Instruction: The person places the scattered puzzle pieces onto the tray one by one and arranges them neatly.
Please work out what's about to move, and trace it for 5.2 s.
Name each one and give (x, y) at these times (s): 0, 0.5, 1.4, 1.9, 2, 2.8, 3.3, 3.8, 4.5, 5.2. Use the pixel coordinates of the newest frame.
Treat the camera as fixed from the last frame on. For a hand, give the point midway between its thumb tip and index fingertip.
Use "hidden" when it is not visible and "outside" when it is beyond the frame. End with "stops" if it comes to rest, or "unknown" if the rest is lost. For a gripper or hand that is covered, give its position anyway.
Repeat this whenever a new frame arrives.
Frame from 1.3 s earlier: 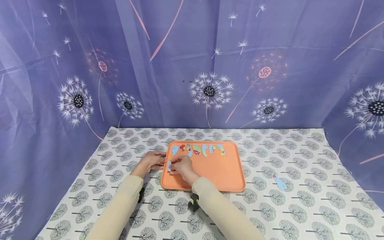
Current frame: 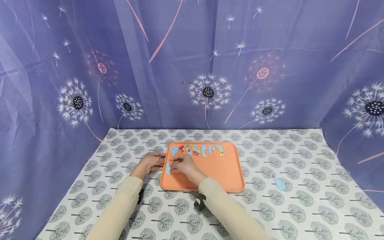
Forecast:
light blue puzzle piece with red tip: (279, 183) (279, 183) (279, 183) (279, 183) (279, 183) (279, 183) (278, 181) (279, 182) (269, 172) (250, 161)
right hand: (173, 163) (193, 155) (245, 152) (269, 156) (273, 157) (280, 175) (279, 180) (280, 179) (272, 168) (254, 158)

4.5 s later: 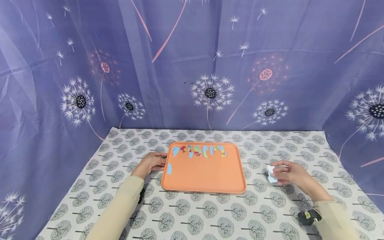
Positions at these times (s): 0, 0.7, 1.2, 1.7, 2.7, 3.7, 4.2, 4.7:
light blue puzzle piece with red tip: (271, 174) (252, 163) (240, 158) (226, 155) (186, 159) (177, 169) stops
right hand: (274, 170) (256, 160) (245, 156) (231, 153) (190, 156) (181, 166) stops

